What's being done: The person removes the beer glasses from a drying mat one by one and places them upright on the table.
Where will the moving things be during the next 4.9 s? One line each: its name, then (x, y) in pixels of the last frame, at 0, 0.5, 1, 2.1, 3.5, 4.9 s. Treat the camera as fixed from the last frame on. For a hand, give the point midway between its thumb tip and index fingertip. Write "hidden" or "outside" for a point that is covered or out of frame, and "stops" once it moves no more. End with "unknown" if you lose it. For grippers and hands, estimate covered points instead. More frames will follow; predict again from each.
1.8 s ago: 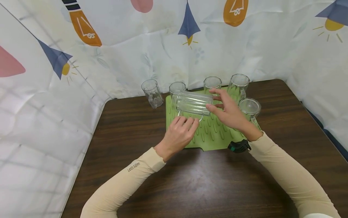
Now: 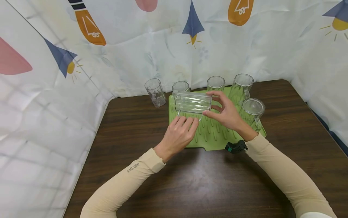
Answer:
clear glass beer mug: (193, 104) (194, 100) (197, 95) (197, 94) (193, 97) (174, 95)
left hand: (190, 121) (190, 118) (177, 110) (173, 108) (171, 107) (165, 107)
right hand: (201, 102) (203, 100) (206, 96) (206, 96) (203, 97) (216, 85)

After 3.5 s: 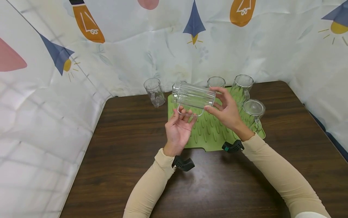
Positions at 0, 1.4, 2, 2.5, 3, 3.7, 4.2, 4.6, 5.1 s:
clear glass beer mug: (195, 97) (176, 96) (158, 94) (147, 92) (134, 92) (128, 93) (129, 94) (130, 95) (132, 95)
left hand: (173, 107) (167, 107) (159, 108) (148, 107) (134, 107) (126, 105) stops
right hand: (205, 98) (219, 85) (236, 79) (250, 79) (264, 85) (267, 105) (262, 117) (257, 125) (254, 130)

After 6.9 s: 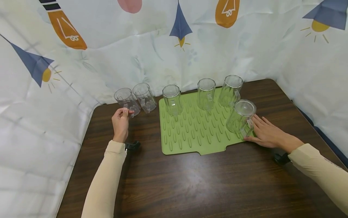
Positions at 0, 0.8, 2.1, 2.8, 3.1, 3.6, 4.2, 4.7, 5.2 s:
left hand: (122, 109) (122, 109) (110, 108) (126, 102) (138, 101) (158, 103) (181, 104) (202, 110) (222, 120)

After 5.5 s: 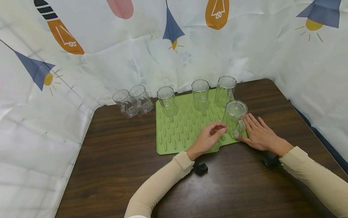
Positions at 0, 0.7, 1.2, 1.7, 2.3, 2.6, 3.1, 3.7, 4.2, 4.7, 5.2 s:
clear glass beer mug: (234, 117) (234, 117) (234, 117) (234, 117) (234, 116) (233, 116) (231, 115) (228, 112) (225, 112) (221, 113) (219, 114)
left hand: (222, 128) (231, 130) (236, 133) (238, 133) (242, 132) (241, 131) (238, 130) (232, 129) (227, 130) (221, 131) (211, 133)

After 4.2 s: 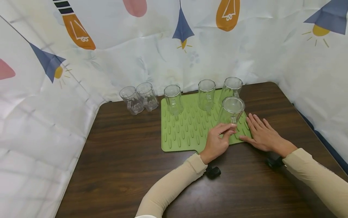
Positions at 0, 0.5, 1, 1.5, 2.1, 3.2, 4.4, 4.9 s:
clear glass beer mug: (231, 112) (227, 113) (225, 114) (214, 113) (205, 112) (190, 107) (189, 110) (190, 111)
left hand: (233, 129) (227, 130) (217, 132) (205, 132) (196, 132) (186, 123) (188, 126) (188, 128)

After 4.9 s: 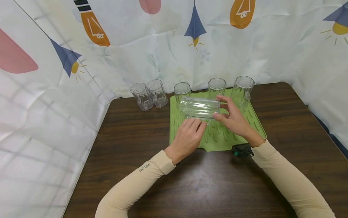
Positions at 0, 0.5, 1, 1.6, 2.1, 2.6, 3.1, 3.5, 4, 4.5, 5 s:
clear glass beer mug: (200, 108) (198, 109) (200, 109) (200, 105) (204, 101) stops
left hand: (197, 125) (197, 125) (198, 126) (198, 122) (186, 112) (180, 109) (183, 111) stops

